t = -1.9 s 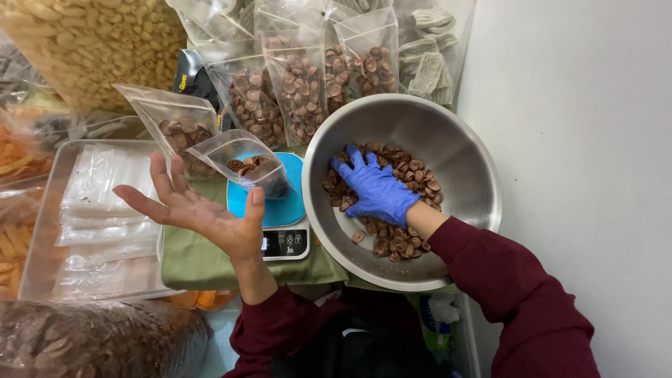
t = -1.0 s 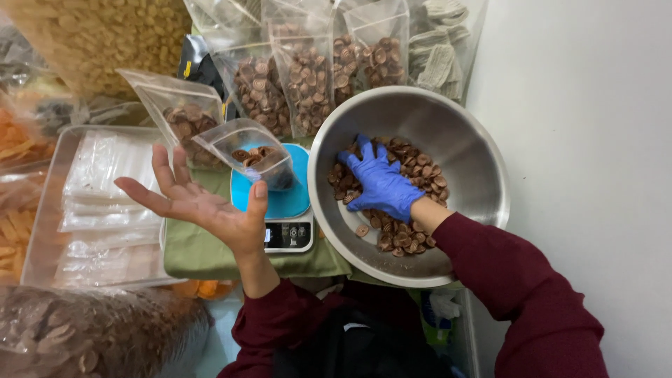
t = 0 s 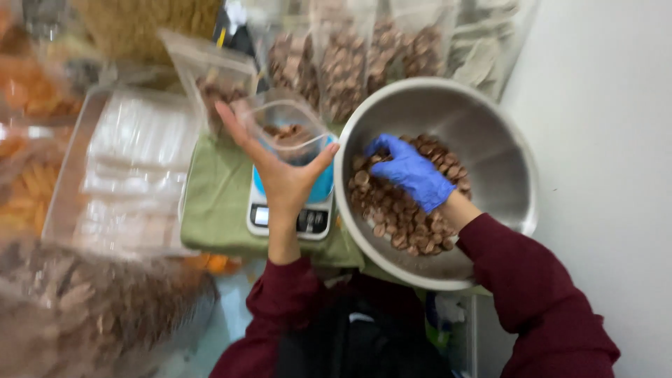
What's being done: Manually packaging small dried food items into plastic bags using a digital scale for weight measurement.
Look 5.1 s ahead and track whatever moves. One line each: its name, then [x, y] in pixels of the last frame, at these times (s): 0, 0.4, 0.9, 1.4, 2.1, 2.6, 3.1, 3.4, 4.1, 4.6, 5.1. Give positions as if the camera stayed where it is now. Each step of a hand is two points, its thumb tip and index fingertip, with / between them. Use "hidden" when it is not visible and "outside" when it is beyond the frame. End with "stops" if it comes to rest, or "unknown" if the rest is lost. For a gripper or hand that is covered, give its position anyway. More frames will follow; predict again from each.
clear zip pouch of brown snacks: [286, 132] [316, 129] [354, 160] [357, 162] [360, 164] [360, 164] [360, 164] [362, 161] [359, 160] [358, 160] [354, 156]
handful of brown spiral snacks: [378, 160] [400, 140] [451, 102] [441, 122] [440, 126] [420, 144] [409, 157] [410, 160] hidden hidden hidden
left hand: [333, 141]/[221, 111] [324, 157]/[285, 97] [338, 192]/[341, 124] [343, 195]/[347, 127] [344, 196]/[349, 129] [345, 196]/[348, 129] [346, 197]/[347, 130] [345, 193]/[344, 129] [341, 190]/[337, 123] [341, 189]/[335, 124] [339, 189]/[326, 122]
right hand: [373, 169]/[365, 153] [405, 121]/[394, 113] [482, 73]/[468, 78] [466, 91]/[454, 101] [462, 93]/[451, 111] [453, 103]/[435, 121] [434, 109]/[438, 101] [422, 100]/[407, 81] [422, 141]/[383, 90] [419, 143]/[384, 92] [410, 145]/[381, 98]

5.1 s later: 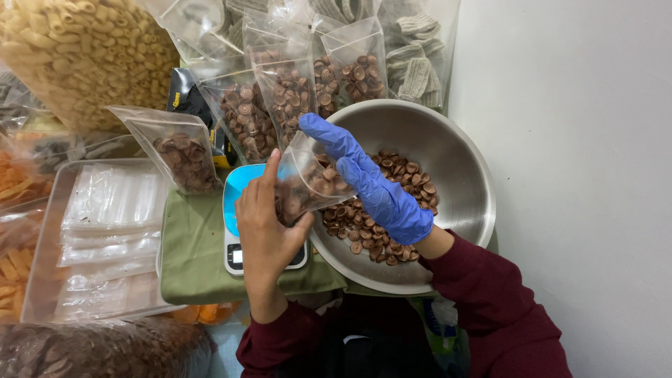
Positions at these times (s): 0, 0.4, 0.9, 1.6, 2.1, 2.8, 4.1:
clear zip pouch of brown snacks: [309, 181] [234, 168] [229, 186] [229, 187] [237, 170] [276, 180] [292, 188]
left hand: [303, 214]/[274, 155] [278, 181]/[187, 164] [286, 198]/[159, 177] [287, 202]/[156, 182] [290, 186]/[189, 164] [259, 183]/[251, 163] [252, 201]/[285, 163]
right hand: [340, 163]/[311, 126] [345, 163]/[309, 115] [347, 152]/[323, 118] [349, 155]/[326, 119] [346, 158]/[324, 121] [387, 126]/[362, 104] [385, 124]/[358, 105]

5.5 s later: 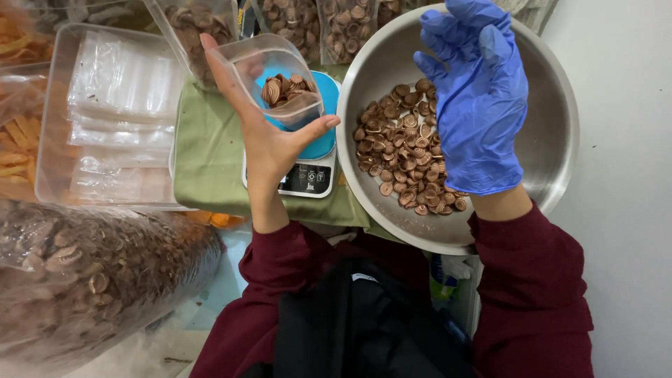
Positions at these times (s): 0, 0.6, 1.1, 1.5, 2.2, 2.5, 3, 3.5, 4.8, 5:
clear zip pouch of brown snacks: [280, 86] [280, 87] [280, 89] [293, 77] [290, 84] [296, 84] [295, 87] [294, 86] [297, 87] [317, 80]
handful of brown spiral snacks: hidden hidden hidden hidden hidden hidden hidden hidden [372, 105] [405, 66]
left hand: [334, 116]/[208, 52] [337, 120]/[201, 50] [278, 142]/[130, 90] [323, 133]/[292, 70] [315, 126]/[288, 68] [318, 135]/[299, 97] [315, 130]/[289, 85] [313, 128]/[267, 54] [331, 119]/[298, 66] [303, 98]/[287, 48]
right hand: [489, 34]/[458, 12] [410, 67]/[394, 47] [413, 69]/[395, 46] [410, 70]/[391, 51] [407, 70]/[388, 55] [402, 72]/[384, 59] [401, 75]/[381, 59] [399, 76]/[381, 59] [359, 91]/[358, 79] [417, 31]/[403, 31]

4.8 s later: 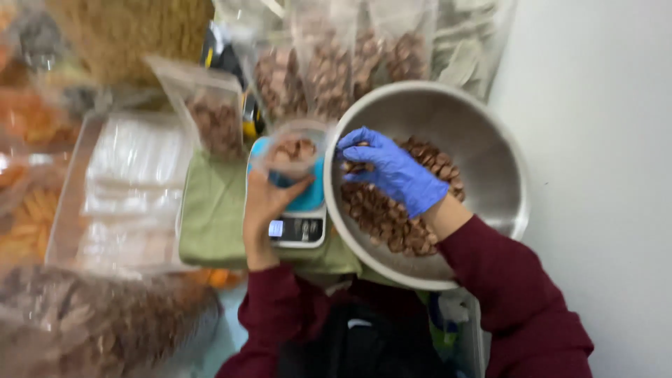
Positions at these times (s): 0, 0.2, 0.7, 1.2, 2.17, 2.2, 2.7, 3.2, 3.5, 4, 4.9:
clear zip pouch of brown snacks: [291, 153] [307, 146] [338, 145] [344, 154] [343, 156] [344, 156] [343, 159] [344, 160] [343, 160] [270, 132] [268, 143]
handful of brown spiral snacks: [355, 163] [379, 131] [446, 113] [426, 122] [424, 145] [424, 145] [427, 148] [412, 151] [407, 151] hidden hidden
left hand: [321, 176]/[291, 137] [296, 161]/[282, 124] [314, 171]/[312, 126] [318, 173]/[316, 133] [329, 169]/[319, 136] [328, 169]/[319, 137] [325, 172]/[320, 137] [329, 171]/[322, 138] [328, 172]/[320, 138] [302, 167]/[279, 149] [290, 171]/[244, 127]
right hand: [343, 153]/[341, 144] [384, 106]/[374, 106] [472, 96]/[476, 80] [453, 104]/[455, 91] [446, 122]/[443, 114] [447, 121]/[444, 113] [448, 129]/[431, 128] [429, 139]/[407, 113] [440, 143]/[395, 109] [429, 123]/[399, 103] [357, 150]/[352, 148]

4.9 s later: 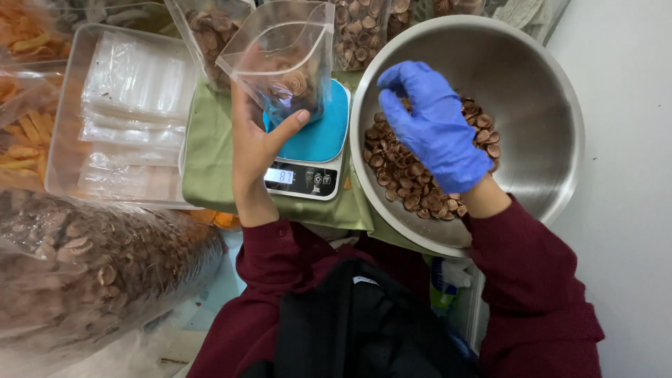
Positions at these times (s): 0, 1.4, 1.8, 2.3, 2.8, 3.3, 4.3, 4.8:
clear zip pouch of brown snacks: [284, 68] [306, 76] [351, 88] [373, 99] [375, 98] [375, 98] [373, 108] [373, 114]
handful of brown spiral snacks: hidden [385, 122] [466, 56] [511, 55] [474, 71] [471, 85] [460, 89] hidden
left hand: [307, 107]/[256, 47] [321, 115]/[296, 80] [318, 101]/[317, 63] [335, 118]/[340, 72] [332, 117]/[341, 73] [333, 120]/[342, 75] [330, 125]/[345, 82] [328, 125]/[345, 85]
right hand: [387, 90]/[382, 86] [371, 127]/[366, 111] [491, 16]/[478, 26] [555, 28]/[520, 21] [484, 54]/[476, 45] [493, 63]/[485, 61] [498, 61]/[472, 52] [543, 73]/[481, 38]

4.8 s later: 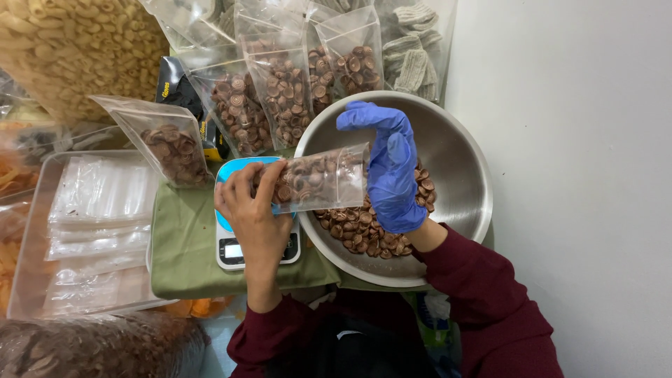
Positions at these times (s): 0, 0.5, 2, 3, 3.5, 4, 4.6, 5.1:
clear zip pouch of brown snacks: [311, 181] [265, 171] [236, 166] stops
small pinch of brown spiral snacks: hidden hidden hidden hidden hidden [319, 205] [310, 152] [223, 147]
left hand: [278, 197]/[282, 164] [276, 187]/[250, 154] [262, 200]/[209, 157] [234, 202]/[175, 161] [245, 201]/[175, 156] [254, 200]/[189, 154] [260, 202]/[198, 160] [246, 202]/[187, 159]
right hand: [401, 133]/[357, 117] [393, 140]/[354, 120] [385, 124]/[353, 118] [379, 148]/[356, 124] [319, 230]/[320, 188] [324, 215]/[318, 202] [310, 169]/[306, 150] [228, 144]/[222, 152]

